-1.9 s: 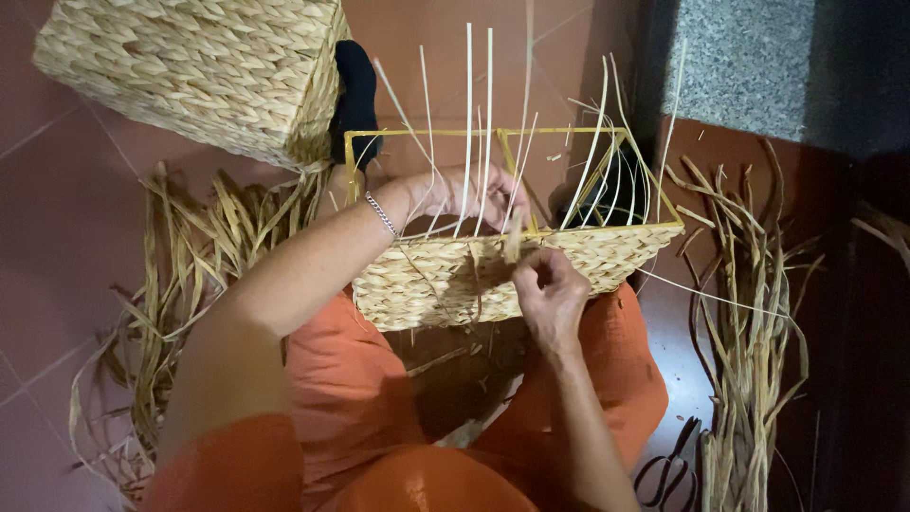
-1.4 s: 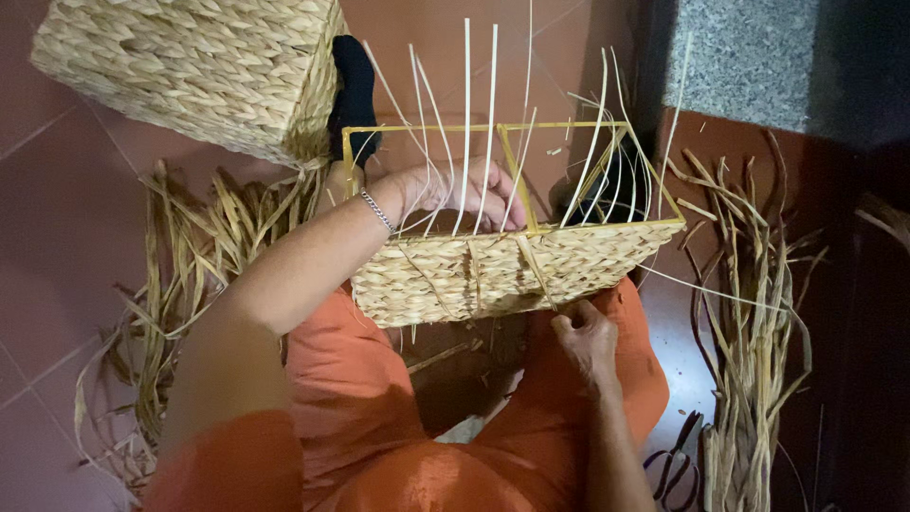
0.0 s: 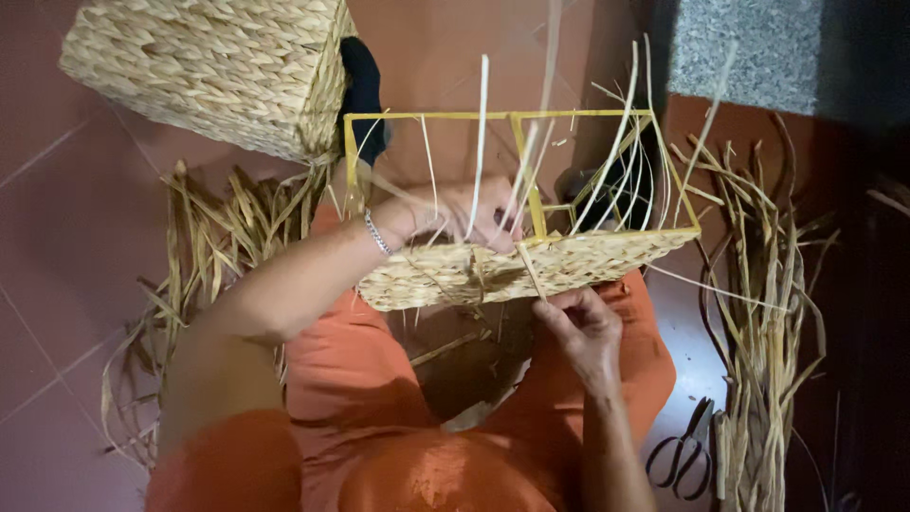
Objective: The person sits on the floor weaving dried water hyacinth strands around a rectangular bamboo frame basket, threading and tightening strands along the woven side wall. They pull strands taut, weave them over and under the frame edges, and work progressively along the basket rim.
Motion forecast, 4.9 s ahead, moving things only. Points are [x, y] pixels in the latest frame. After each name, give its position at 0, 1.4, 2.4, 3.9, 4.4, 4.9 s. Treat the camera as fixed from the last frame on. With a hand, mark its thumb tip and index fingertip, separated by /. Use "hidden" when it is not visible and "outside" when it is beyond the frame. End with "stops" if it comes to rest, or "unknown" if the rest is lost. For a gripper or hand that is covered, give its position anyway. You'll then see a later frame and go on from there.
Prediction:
water hyacinth weaving strand: [532, 273] [535, 315] [543, 293] [558, 329] [554, 324] [539, 311]
left hand: [503, 249]/[508, 241] [544, 295]/[551, 278] [521, 285]/[527, 277] [503, 286]/[506, 286] [512, 300]/[501, 308] [534, 262]/[524, 261]
right hand: [543, 306]/[552, 308] [561, 300]/[551, 330] [528, 318]/[527, 294] [594, 361]/[599, 362] [599, 346]/[628, 319] [550, 317]/[560, 320]

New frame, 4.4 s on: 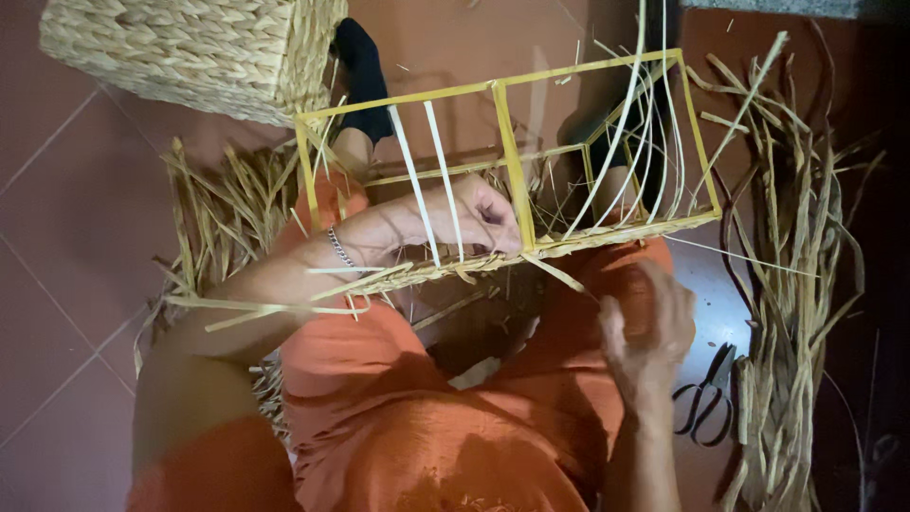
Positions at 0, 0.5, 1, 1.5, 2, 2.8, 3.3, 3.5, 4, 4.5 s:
partly woven rectangular basket frame: [512, 174] [512, 172] [510, 173] [507, 183] [510, 186] stops
water hyacinth weaving strand: [555, 273] [540, 261] [536, 265] hidden hidden hidden hidden hidden hidden hidden
left hand: [509, 251]/[500, 260] [535, 212]/[526, 212] [521, 189]/[520, 209] [508, 175]/[520, 169] [515, 148]/[514, 153] [514, 120]/[516, 129] [532, 170]/[517, 187] [527, 121]/[517, 127] [534, 89]/[530, 92] [489, 53]/[476, 84]
right hand: [607, 294]/[637, 264] [555, 268]/[565, 270] [560, 284]/[572, 278] [518, 213]/[524, 209] [521, 212]/[528, 221] [523, 220]/[526, 226] [523, 217]/[526, 212] stops

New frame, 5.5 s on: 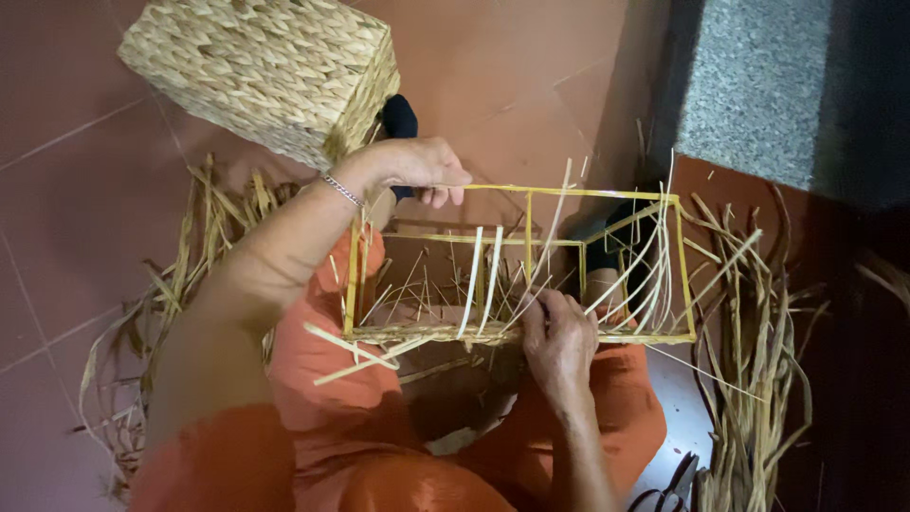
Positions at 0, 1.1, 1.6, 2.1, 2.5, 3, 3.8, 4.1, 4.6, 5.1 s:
partly woven rectangular basket frame: [520, 270] [540, 255] [546, 252] [560, 258] [541, 275] [539, 292] [543, 277] [538, 291] stops
water hyacinth weaving strand: hidden hidden hidden hidden hidden hidden [522, 369] [536, 402] [536, 416] [512, 385]
left hand: [469, 180]/[455, 199] [385, 241]/[403, 246] [397, 230]/[399, 234] [340, 235]/[325, 209] [353, 292]/[348, 253] [346, 234]/[350, 221] [457, 445]/[472, 441] [510, 377]/[528, 360] [510, 394]/[519, 384] [523, 368]/[538, 367]
right hand: [529, 300]/[532, 294] [556, 286]/[565, 289] [577, 289]/[576, 293] [584, 304]/[586, 311] [564, 312]/[566, 317] [556, 316]/[551, 306] [530, 386]/[541, 384] [565, 437]/[562, 416] [581, 453]/[568, 455] [524, 426]/[530, 406]

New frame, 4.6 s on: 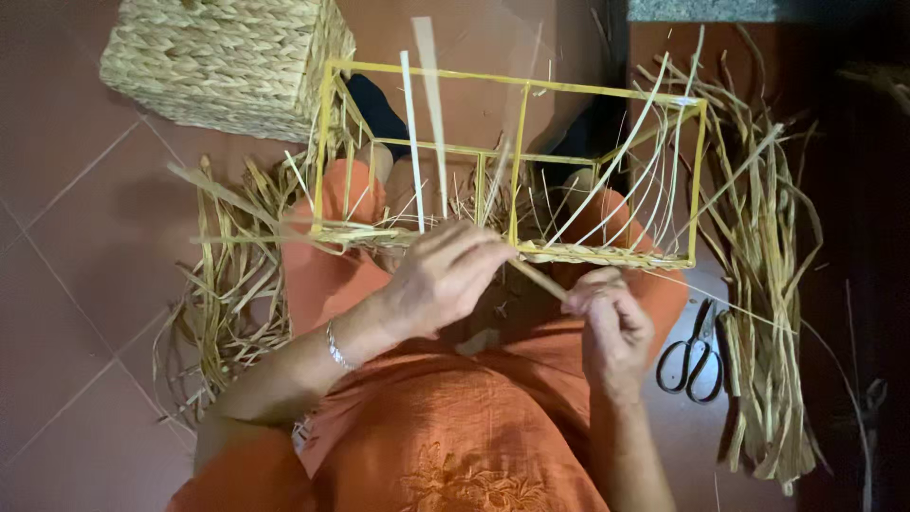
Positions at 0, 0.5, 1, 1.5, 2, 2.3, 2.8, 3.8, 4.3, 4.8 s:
water hyacinth weaving strand: [539, 279] [510, 258] [515, 245] [519, 248] [533, 238] [534, 237] [524, 229] [535, 245] [531, 257] [518, 278]
left hand: [508, 261]/[513, 250] [515, 237]/[529, 232] [519, 234]/[526, 224] [510, 237]/[525, 236] [513, 226]/[521, 227] [507, 226]/[529, 231] [503, 231]/[541, 238] [513, 240]/[527, 237] [507, 246]/[530, 244] [510, 242]/[534, 234]
right hand: [590, 303]/[578, 310] [532, 294]/[533, 274] [526, 291]/[528, 257] [519, 298]/[528, 251] [525, 293]/[529, 247] [531, 271]/[535, 246] [521, 254]/[530, 254] [521, 257]/[530, 267] [518, 259]/[527, 252] [506, 309]/[514, 308]

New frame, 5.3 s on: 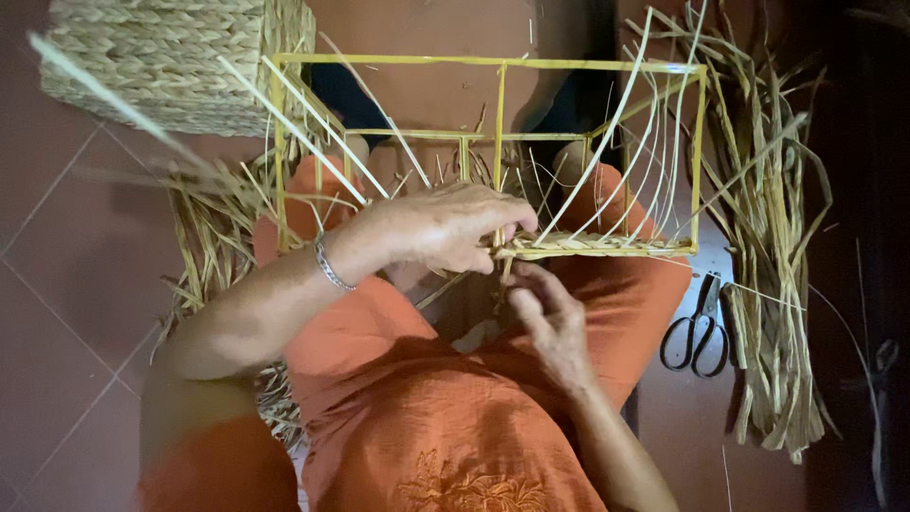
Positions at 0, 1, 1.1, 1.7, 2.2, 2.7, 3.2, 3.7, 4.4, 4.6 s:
water hyacinth weaving strand: [505, 276] [564, 252] [561, 246] [553, 181] [534, 193] [534, 215] [529, 220] [536, 220] stops
left hand: [485, 261]/[528, 231] [521, 257]/[524, 239] [529, 255]/[530, 242] [533, 203]/[550, 194] [526, 207]/[526, 196] [533, 196]/[538, 186] [541, 202]/[554, 202] [536, 223]/[545, 211] [536, 232]/[553, 220] [529, 227]/[549, 216]
right hand: [517, 295]/[519, 274] [582, 261]/[563, 251] [585, 258]/[564, 247] [537, 272]/[540, 253] [536, 265]/[528, 241] [534, 276]/[545, 251] [536, 272]/[542, 244] [531, 273]/[542, 243] stops

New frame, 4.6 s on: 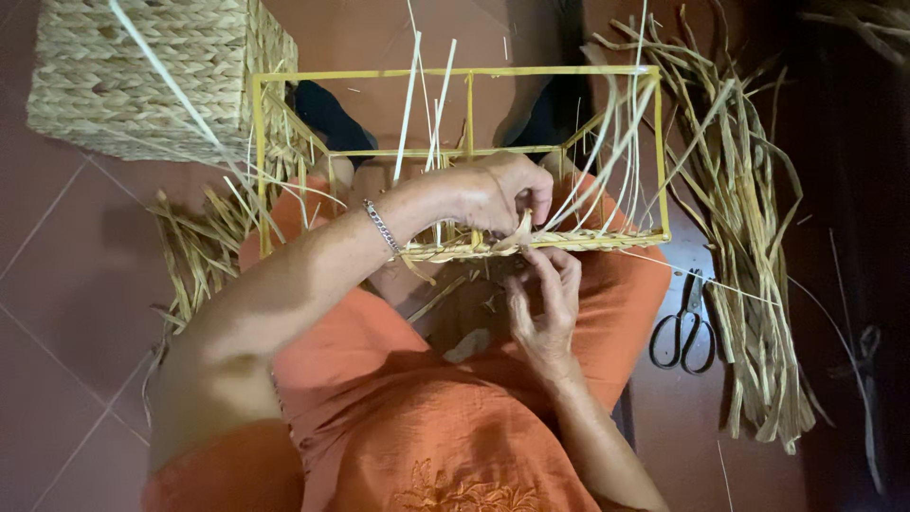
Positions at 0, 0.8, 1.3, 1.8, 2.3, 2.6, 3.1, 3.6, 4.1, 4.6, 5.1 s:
water hyacinth weaving strand: [522, 229] [520, 233] [524, 256] [546, 274] [539, 275] [527, 269] [528, 273] [527, 268] [526, 260] [512, 266] [528, 240]
left hand: [511, 236]/[530, 224] [499, 230]/[526, 235] [495, 271]/[520, 261] [537, 233]/[527, 246] [518, 278]/[528, 244] [512, 257]/[519, 240] [506, 250]/[524, 240] [501, 228]/[525, 239] [530, 235]/[541, 213] [519, 242]/[527, 240] [520, 228]/[538, 224]
right hand: [514, 279]/[528, 248] [523, 260]/[530, 251] [536, 266]/[540, 270] [569, 295]/[579, 303] [556, 308]/[559, 284] [536, 291]/[536, 300] [537, 299]/[538, 297] [548, 297]/[537, 284] [548, 266]/[549, 254] [542, 246]/[535, 264] [528, 282]/[535, 258]

